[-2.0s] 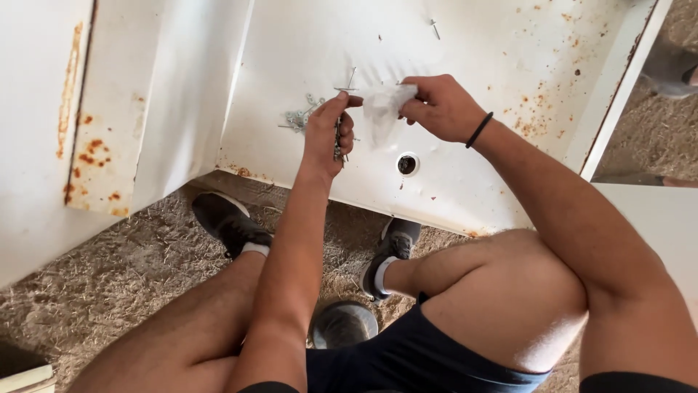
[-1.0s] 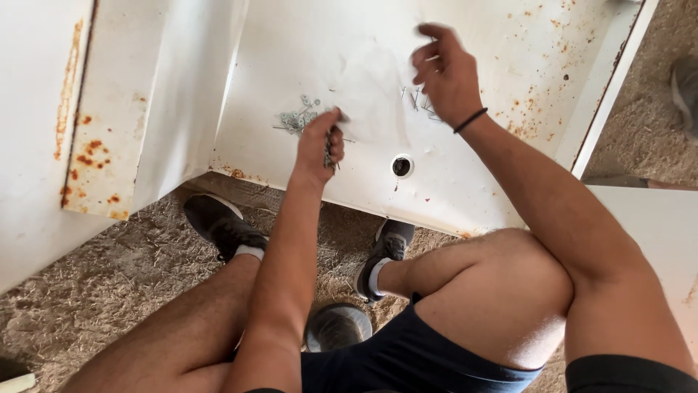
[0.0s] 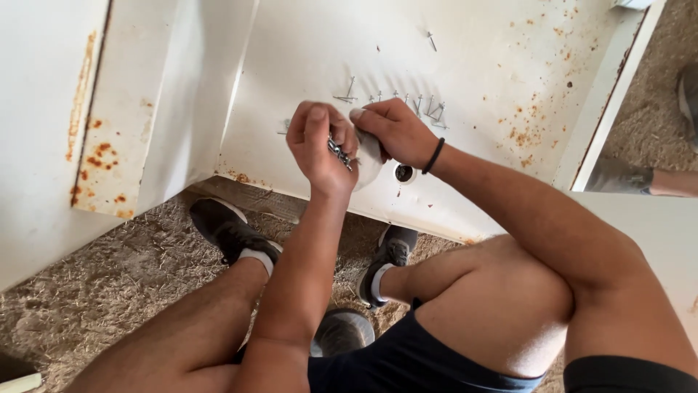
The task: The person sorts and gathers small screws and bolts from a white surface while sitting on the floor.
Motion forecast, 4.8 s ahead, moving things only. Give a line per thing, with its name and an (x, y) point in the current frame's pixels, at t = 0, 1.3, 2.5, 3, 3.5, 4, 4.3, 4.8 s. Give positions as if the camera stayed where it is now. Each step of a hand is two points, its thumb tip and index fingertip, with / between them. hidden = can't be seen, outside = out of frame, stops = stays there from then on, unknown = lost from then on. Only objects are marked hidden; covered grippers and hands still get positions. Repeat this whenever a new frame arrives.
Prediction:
clear plastic bag: (369, 162) (362, 160) (367, 129) (361, 103) (327, 122) (329, 120) (386, 132) (354, 140)
large bunch of metal rivets: (339, 153) hidden hidden hidden (358, 138) (353, 124) (392, 141) (373, 138)
left hand: (316, 104)/(336, 121) (355, 108)/(374, 139) (355, 105)/(361, 106) (389, 169)/(355, 125) (354, 125)/(356, 121) (377, 152)/(353, 128) (383, 166)/(375, 129) (297, 145)/(299, 120)
right hand: (353, 116)/(362, 140) (348, 119)/(357, 145) (379, 132)/(397, 144) (375, 91)/(376, 112) (368, 135)/(370, 118) (386, 133)/(389, 127) (399, 148)/(404, 143) (336, 186)/(326, 179)

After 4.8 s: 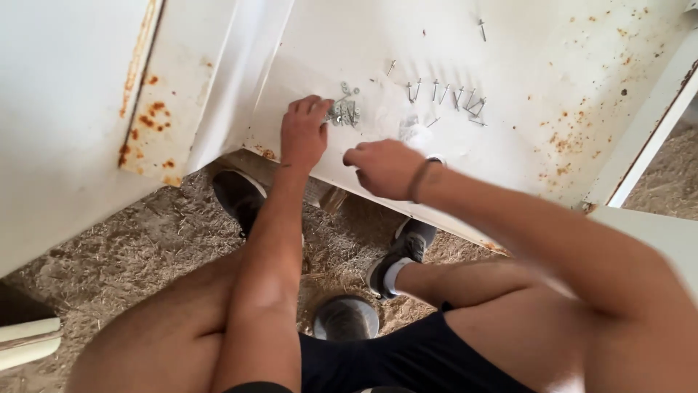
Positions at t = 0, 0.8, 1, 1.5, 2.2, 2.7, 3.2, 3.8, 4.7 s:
small bunch of metal rivets: (342, 114) (342, 114) (342, 114) (342, 114) (313, 151) (301, 153) stops
left hand: (324, 128)/(330, 102) (326, 125)/(319, 123) (320, 126)/(316, 122) (322, 128)/(318, 120) (304, 128)/(316, 137) (294, 130)/(306, 135) (294, 136)/(302, 132) (286, 127)/(303, 129) (296, 124)/(309, 126)
right hand: (361, 174)/(352, 166) (365, 140)/(368, 132) (364, 143)/(370, 139) (365, 145)/(363, 147) (322, 142)/(318, 132) (325, 132)/(331, 129) (332, 128)/(339, 124) (316, 142)/(313, 135) (337, 128)/(339, 112)

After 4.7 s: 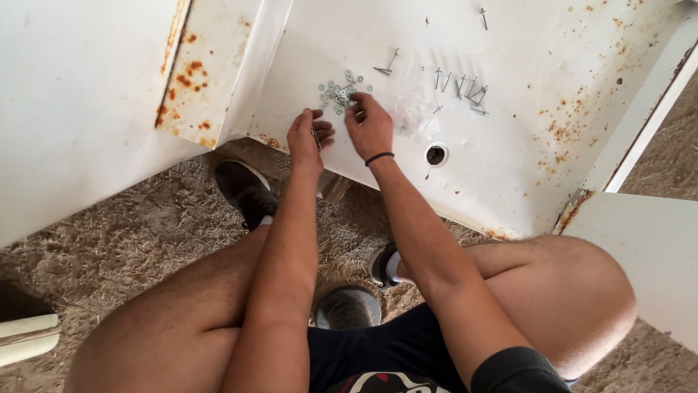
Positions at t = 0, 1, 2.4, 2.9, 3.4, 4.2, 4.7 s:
clear plastic bag: (406, 100) (406, 100) (406, 100) (406, 100) (406, 100) (435, 107) (430, 140)
small bunch of metal rivets: (315, 135) (314, 132) (319, 134) (318, 137) (335, 134) hidden hidden
left hand: (306, 109)/(319, 112) (302, 109)/(319, 115) (320, 119)/(328, 106) (312, 110)/(323, 115) (326, 108)/(335, 117) (445, 73)/(442, 88) (431, 125)/(429, 133)
right hand: (348, 113)/(350, 96) (340, 114)/(341, 105) (358, 91)/(357, 88) (359, 129)/(368, 129) (339, 135)/(344, 128) (447, 110)/(469, 124) (444, 129)/(445, 143)

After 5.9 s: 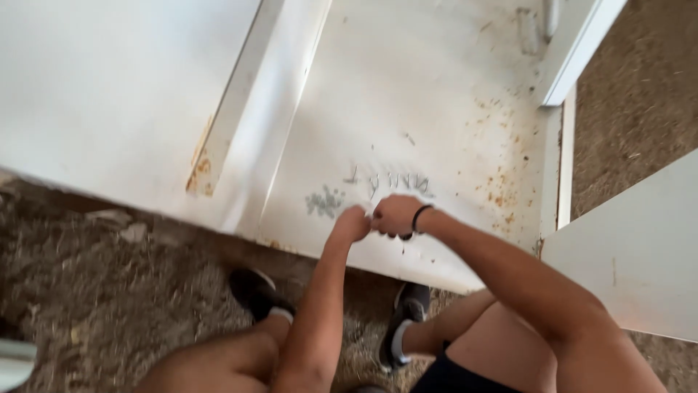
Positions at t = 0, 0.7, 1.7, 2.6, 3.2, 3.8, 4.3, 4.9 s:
clear plastic bag: (370, 219) (384, 220) (374, 245) (376, 239) (379, 209) (374, 204) (364, 195) (348, 201)
left hand: (371, 219)/(363, 219) (382, 253)/(375, 195) (391, 246)/(383, 231) (373, 244)/(375, 235) (362, 235)/(351, 218) (358, 213)/(355, 199) (326, 277)/(328, 251) (318, 241)/(320, 190)
right hand: (368, 228)/(382, 235) (386, 215)/(393, 225) (389, 241)/(378, 238) (387, 243)/(393, 242) (387, 218)/(397, 209) (378, 219)/(389, 202) (372, 202)/(370, 194) (351, 199)/(347, 188)

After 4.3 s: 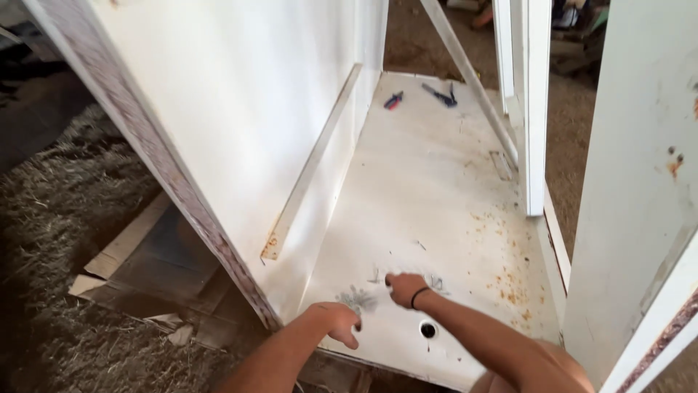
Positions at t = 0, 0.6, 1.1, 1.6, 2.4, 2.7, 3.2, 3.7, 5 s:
clear plastic bag: (384, 287) (371, 288) (365, 284) (363, 295) (351, 268) (333, 271) (333, 271) (332, 267) (324, 281)
large bunch of metal rivets: hidden hidden (360, 310) (360, 317) (341, 280) (335, 269) stops
left hand: (357, 347)/(357, 331) (349, 318)/(349, 277) (360, 297)/(351, 290) (355, 303)/(359, 294) (337, 309)/(332, 296) (335, 313)/(333, 305) (343, 314)/(343, 314) (341, 295)/(333, 272) (339, 316)/(340, 306)
right hand: (392, 291)/(389, 285) (374, 283)/(371, 276) (360, 291)/(347, 255) (376, 284)/(363, 275) (344, 262)/(361, 271) (352, 265)/(355, 268) (353, 285)/(354, 282) (366, 307)/(368, 299) (365, 305)/(361, 296)

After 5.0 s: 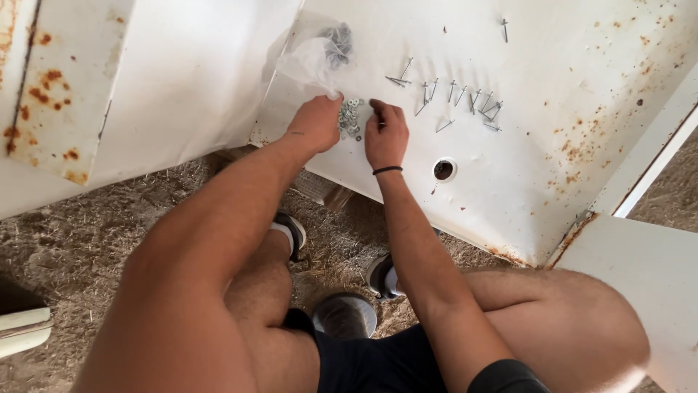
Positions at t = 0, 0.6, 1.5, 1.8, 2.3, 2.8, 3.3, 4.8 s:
clear plastic bag: (316, 60) (314, 61) (310, 59) (310, 65) (302, 67) (308, 68) (316, 76) (316, 76)
pile of small metal washers: (350, 117) (347, 123) hidden hidden hidden (390, 121) stops
rivet with washer: (406, 69) (406, 69) (406, 69) (406, 69) (406, 69) (406, 69) (406, 69) (388, 71)
rivet with washer: (445, 126) (445, 126) (445, 126) (445, 126) (445, 126) (445, 126) (445, 126) (432, 133)
left hand: (331, 126)/(335, 108) (327, 130)/(336, 109) (320, 132)/(322, 114) (319, 135)/(318, 122) (315, 139)/(315, 125) (326, 143)/(327, 132) (395, 79)/(400, 58) (384, 80)/(393, 71)
right hand: (375, 117)/(373, 101) (336, 135)/(352, 93) (340, 109)/(338, 102) (333, 120)/(339, 96) (336, 120)/(341, 98) (381, 112)/(382, 96) (481, 122)/(512, 120) (431, 119)/(433, 110)

